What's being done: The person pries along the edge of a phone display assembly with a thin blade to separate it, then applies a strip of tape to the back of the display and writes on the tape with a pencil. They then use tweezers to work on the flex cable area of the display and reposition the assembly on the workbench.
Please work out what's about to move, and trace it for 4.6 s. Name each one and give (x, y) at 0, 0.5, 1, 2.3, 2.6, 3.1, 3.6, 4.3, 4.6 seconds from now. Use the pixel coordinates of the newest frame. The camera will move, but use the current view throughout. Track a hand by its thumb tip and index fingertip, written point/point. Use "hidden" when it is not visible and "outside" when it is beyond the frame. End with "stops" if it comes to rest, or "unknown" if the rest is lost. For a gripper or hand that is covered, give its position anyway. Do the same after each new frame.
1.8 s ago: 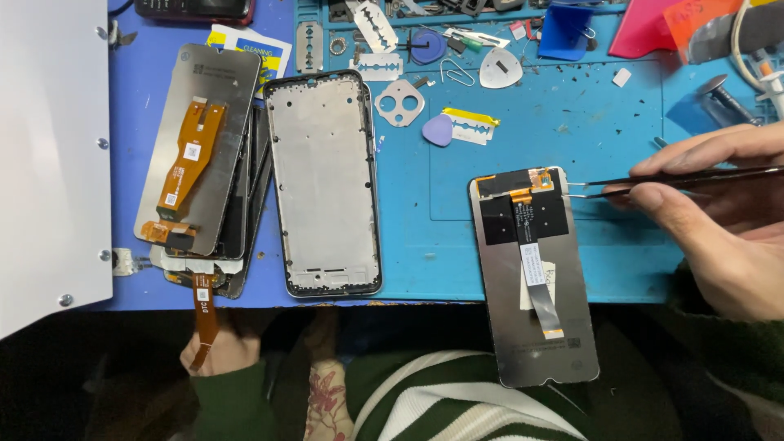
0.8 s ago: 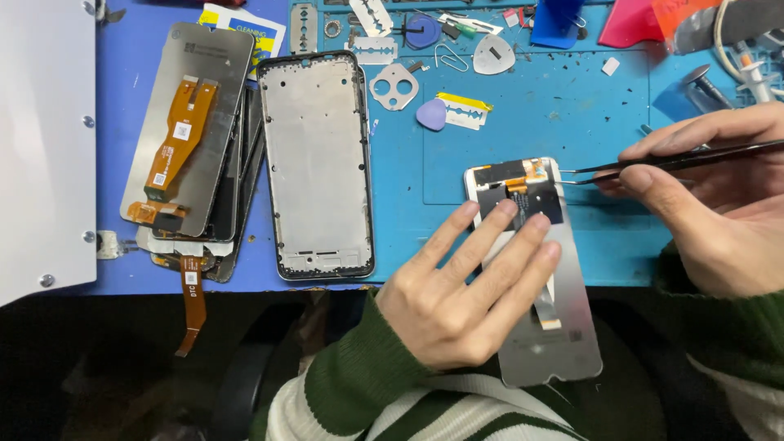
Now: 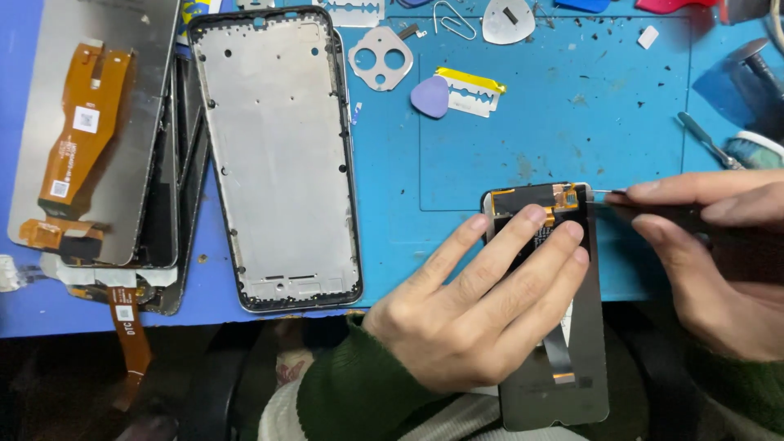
phone display assembly with black flex cable: (546, 304) (535, 299) (533, 303) (540, 309) (543, 309) (533, 306) (531, 307) (519, 281) (533, 259)
black curved tweezers: (701, 217) (674, 240) (667, 248) (673, 222) (684, 223) (689, 238) (684, 243) (695, 238) (707, 231)
left hand: (564, 294)/(584, 258) (555, 284)/(575, 249) (547, 295)/(570, 252) (554, 291)/(571, 262) (555, 306)/(575, 263) (544, 339)/(557, 313) (544, 330)/(557, 315) (528, 373)/(545, 342) (544, 343)/(562, 318)
right hand: (642, 204)/(640, 200) (634, 235)/(621, 215) (631, 265)/(614, 220) (636, 207)/(624, 203) (656, 206)/(631, 199) (667, 223)/(646, 212) (677, 238)/(648, 220) (666, 213)/(650, 211) (672, 198)/(662, 209)

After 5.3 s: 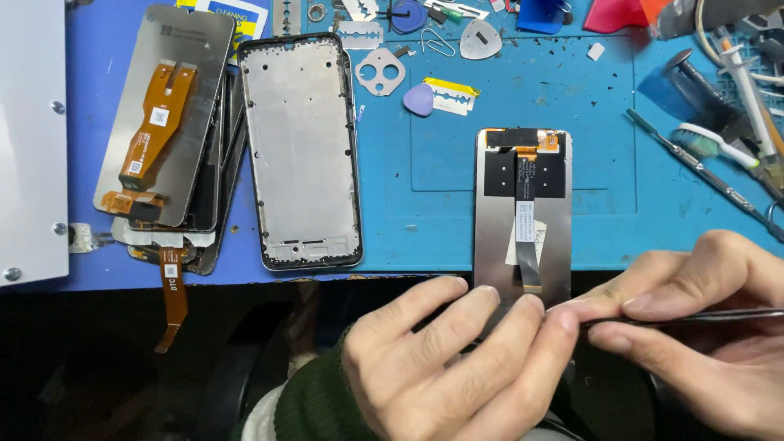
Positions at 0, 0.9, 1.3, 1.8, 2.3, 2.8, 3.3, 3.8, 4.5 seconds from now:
phone display assembly with black flex cable: (523, 235) (523, 235) (523, 235) (523, 235) (560, 293) (505, 218) (500, 214) stops
black curved tweezers: (686, 318) (723, 216) (695, 198) (706, 195) (706, 195) (706, 195) (706, 195) (696, 192) (741, 193)
left hand: (567, 333)/(571, 319) (233, 316)/(223, 335) (175, 328)/(176, 344) (264, 322)/(259, 343) (421, 351)/(430, 334) (444, 330)/(453, 321) (475, 346)/(462, 362) (628, 247)/(606, 170) (613, 225)/(575, 171)
right hand: (598, 328)/(649, 320) (718, 266)/(694, 233) (727, 268)/(716, 225) (603, 301)/(570, 271) (553, 339)/(519, 389) (489, 272)/(483, 254) (629, 310)/(611, 278) (681, 188)/(691, 169) (693, 178)/(719, 177)

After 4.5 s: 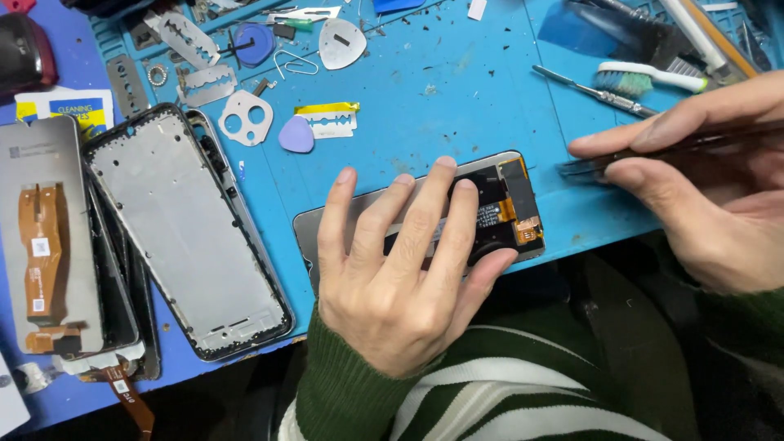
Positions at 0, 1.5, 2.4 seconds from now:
black curved tweezers: (680, 147) (656, 305) (748, 178)
left hand: (514, 249)/(464, 188) (538, 314)/(511, 278) (272, 381)/(265, 386)
right hand: (621, 140)/(650, 132) (614, 304)/(649, 282) (727, 195)/(736, 172)

